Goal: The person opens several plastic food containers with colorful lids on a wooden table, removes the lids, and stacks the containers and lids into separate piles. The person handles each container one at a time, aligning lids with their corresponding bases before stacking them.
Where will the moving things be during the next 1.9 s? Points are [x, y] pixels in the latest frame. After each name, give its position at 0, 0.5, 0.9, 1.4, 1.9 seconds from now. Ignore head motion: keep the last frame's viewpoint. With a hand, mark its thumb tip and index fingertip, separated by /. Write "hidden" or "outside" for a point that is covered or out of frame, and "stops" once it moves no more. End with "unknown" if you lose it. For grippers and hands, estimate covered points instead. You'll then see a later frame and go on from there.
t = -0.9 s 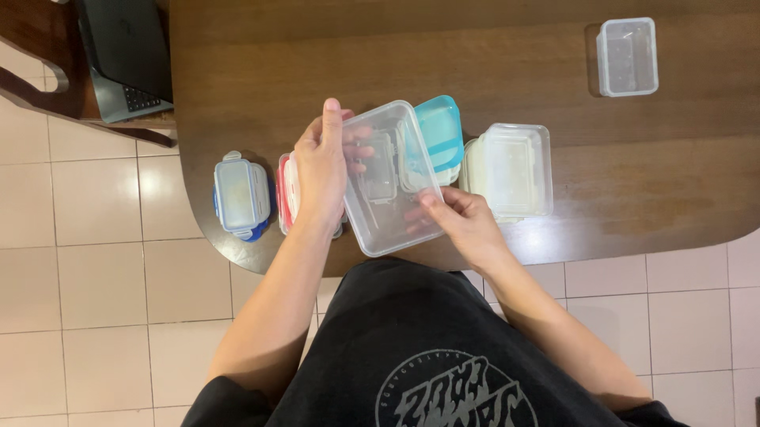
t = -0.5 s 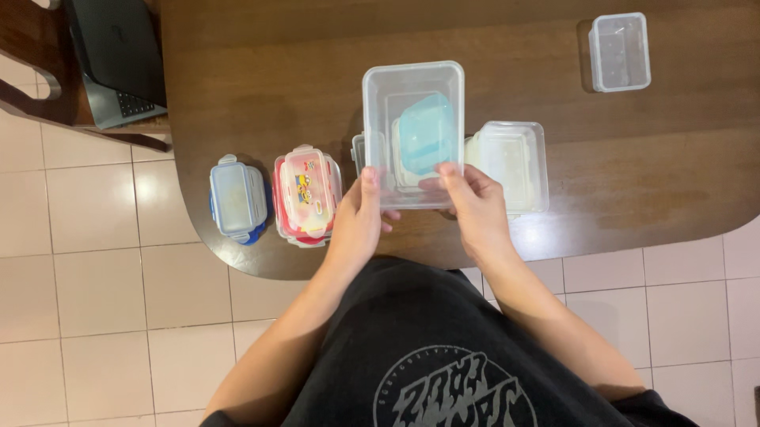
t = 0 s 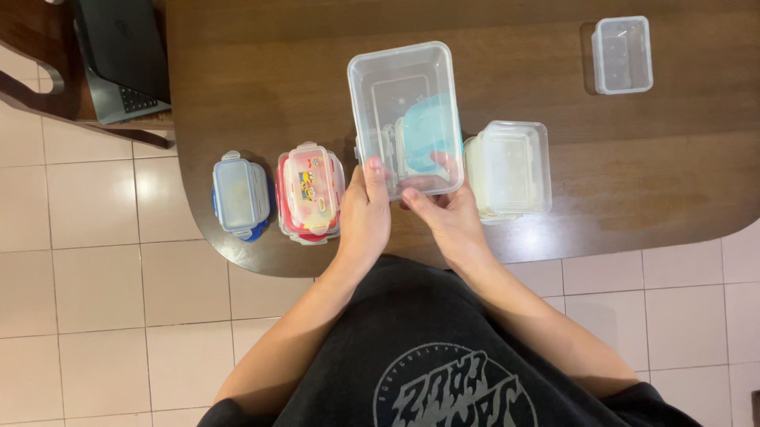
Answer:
large clear rectangular plastic container: [406, 121] [381, 134] [339, 196] [383, 227] [512, 182]
left hand: [370, 163]/[385, 178] [344, 173]/[363, 189] [282, 147]/[319, 158] [352, 165]/[374, 177] [464, 206]/[460, 166]
right hand: [408, 195]/[428, 155] [427, 184]/[412, 168] [381, 232]/[372, 220] [433, 175]/[414, 185] [586, 168]/[565, 151]

